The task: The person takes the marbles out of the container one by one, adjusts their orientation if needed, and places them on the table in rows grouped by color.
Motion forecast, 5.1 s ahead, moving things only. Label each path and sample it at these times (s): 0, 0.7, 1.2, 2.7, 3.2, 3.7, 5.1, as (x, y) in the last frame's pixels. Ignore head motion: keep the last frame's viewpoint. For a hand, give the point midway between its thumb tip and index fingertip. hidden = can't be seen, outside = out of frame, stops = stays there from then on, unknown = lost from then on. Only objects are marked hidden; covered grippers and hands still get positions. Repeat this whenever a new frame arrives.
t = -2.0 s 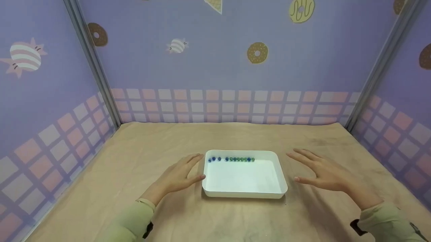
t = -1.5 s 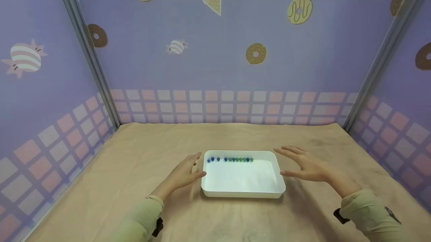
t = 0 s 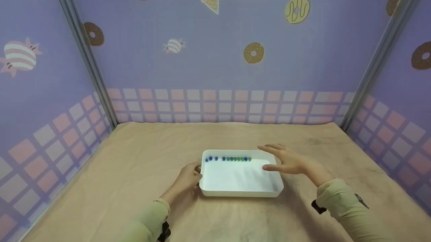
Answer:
right hand: (258, 154) (250, 150) (244, 145) (213, 155) (209, 157) (206, 157) (208, 154)

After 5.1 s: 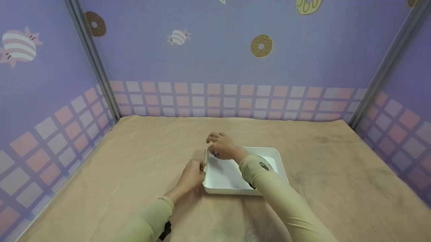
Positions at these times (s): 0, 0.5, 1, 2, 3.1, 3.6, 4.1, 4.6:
blue glass marble: (213, 153) (216, 150) (217, 153) (217, 181) (213, 210) stops
right hand: (212, 150) (215, 148) (215, 151) (214, 177) (211, 207) stops

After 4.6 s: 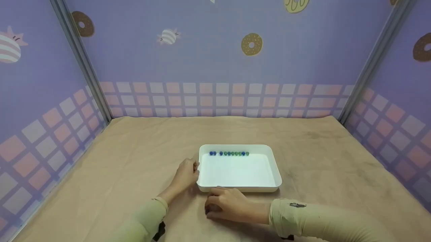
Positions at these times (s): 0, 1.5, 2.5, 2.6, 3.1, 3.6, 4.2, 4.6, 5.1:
right hand: (204, 209) (210, 201) (210, 148) (210, 143) (209, 126) (212, 126) (210, 137) (209, 142) (209, 147)

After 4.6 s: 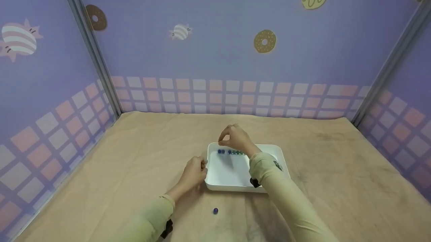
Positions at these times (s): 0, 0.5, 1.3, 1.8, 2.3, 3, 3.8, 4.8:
blue glass marble: (220, 151) (220, 151) (219, 152) (220, 151) (219, 148) (216, 145) (214, 172) (225, 200)
right hand: (217, 141) (217, 145) (218, 149) (219, 149) (217, 145) (213, 143) (210, 169) (222, 198)

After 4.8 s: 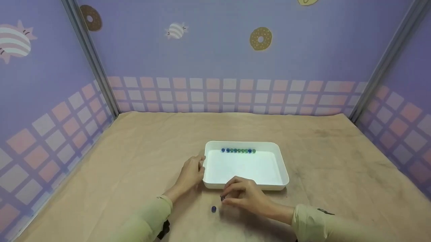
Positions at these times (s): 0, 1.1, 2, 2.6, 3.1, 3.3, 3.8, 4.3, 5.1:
blue glass marble: (222, 198) (222, 209) stops
right hand: (219, 196) (219, 206) (219, 207) (219, 207) (219, 206) (219, 206) (218, 207) (219, 207) (223, 200)

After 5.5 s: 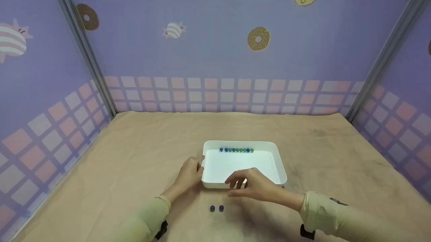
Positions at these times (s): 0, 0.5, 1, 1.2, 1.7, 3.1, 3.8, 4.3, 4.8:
blue glass marble: (221, 149) (221, 149) (221, 149) (221, 149) (221, 149) (221, 149) (222, 150) (223, 146) (222, 139)
right hand: (224, 186) (227, 170) (227, 157) (225, 154) (226, 146) (221, 145) (221, 148) (221, 144) (219, 137)

